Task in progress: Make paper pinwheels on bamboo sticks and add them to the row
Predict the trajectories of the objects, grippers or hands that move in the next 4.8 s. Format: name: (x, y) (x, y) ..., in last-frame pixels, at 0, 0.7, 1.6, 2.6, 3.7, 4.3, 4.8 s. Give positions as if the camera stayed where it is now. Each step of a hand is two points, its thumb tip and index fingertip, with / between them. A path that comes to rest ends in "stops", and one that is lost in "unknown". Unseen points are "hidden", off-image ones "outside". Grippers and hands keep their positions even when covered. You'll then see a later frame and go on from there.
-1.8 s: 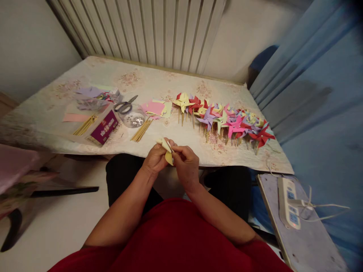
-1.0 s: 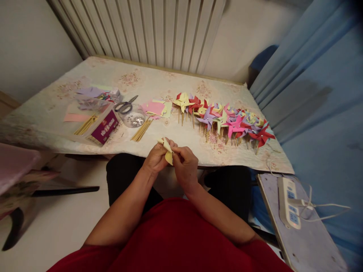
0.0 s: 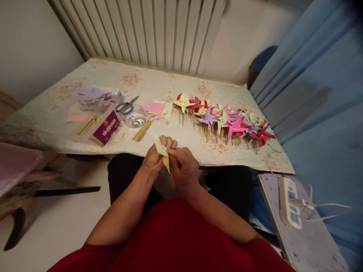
pale yellow paper pinwheel on a bamboo stick: (163, 151) (169, 138) (182, 142) (186, 151) (183, 147) (186, 145) (188, 144)
left hand: (170, 142)/(161, 149) (169, 140)/(167, 136) (170, 154)/(170, 156) (171, 161)/(167, 148) (125, 138)/(125, 136) (123, 137)/(122, 139) (124, 136)/(120, 135)
right hand: (172, 156)/(165, 152) (180, 159)/(179, 159) (187, 165)/(188, 166) (191, 176)/(193, 176) (186, 168)/(188, 169) (189, 165)/(191, 167) (190, 163)/(192, 165)

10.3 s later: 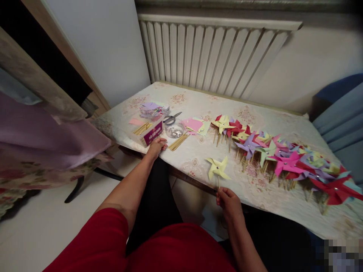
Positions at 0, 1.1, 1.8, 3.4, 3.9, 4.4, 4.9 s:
left hand: (165, 143)/(166, 141) (164, 144)/(163, 142) (165, 143)/(163, 141) (159, 159)/(159, 156) (208, 164)/(208, 169) (211, 166)/(207, 171) (213, 169)/(210, 173)

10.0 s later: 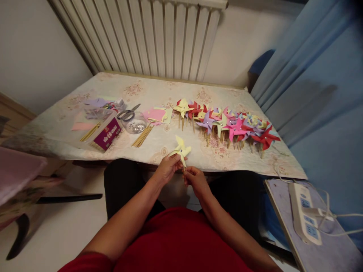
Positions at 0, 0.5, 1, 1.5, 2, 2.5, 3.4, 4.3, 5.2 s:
pale yellow paper pinwheel on a bamboo stick: (181, 151) (177, 148) (182, 147) (186, 148) (188, 149) (188, 149) (174, 141) (182, 143) (182, 143)
left hand: (182, 155)/(183, 157) (178, 152)/(179, 153) (183, 154)/(182, 155) (186, 156)/(186, 156) (188, 157)/(188, 158) (188, 156)/(188, 158) (173, 146)/(176, 147) (179, 147)/(181, 149) (184, 162)/(184, 158)
right hand: (183, 172)/(184, 172) (193, 167)/(195, 163) (187, 168)/(183, 157) (188, 169)/(184, 159) (188, 169)/(185, 160) (188, 168)/(186, 160) (197, 166)/(198, 162) (183, 172)/(182, 173) (187, 169)/(187, 170)

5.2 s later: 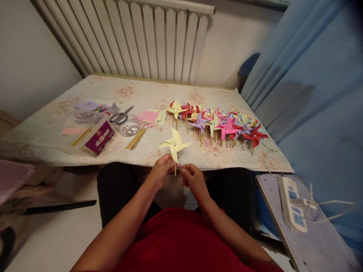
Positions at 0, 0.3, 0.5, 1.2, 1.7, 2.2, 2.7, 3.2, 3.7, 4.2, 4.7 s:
pale yellow paper pinwheel on a bamboo stick: (175, 144) (179, 148) (182, 151) (185, 156) (181, 159) (182, 160) (182, 161) (182, 161) (181, 161) (179, 163) (181, 166)
left hand: (177, 162)/(178, 159) (178, 164)/(177, 163) (179, 165)/(179, 164) (180, 163)/(185, 161) (187, 168)/(184, 162) (186, 168)/(183, 159) (186, 167)/(183, 162) (187, 168)/(183, 161) (186, 168)/(183, 162) (182, 169)/(181, 162) (182, 174)/(185, 165)
right hand: (181, 169)/(182, 170) (196, 161)/(197, 155) (193, 162)/(193, 155) (189, 164)/(188, 162) (185, 166)/(185, 165) (186, 166)/(184, 167) (185, 167)/(182, 170) (184, 167)/(183, 169) (185, 167)/(183, 168) (198, 163)/(196, 159) (193, 169)/(190, 164)

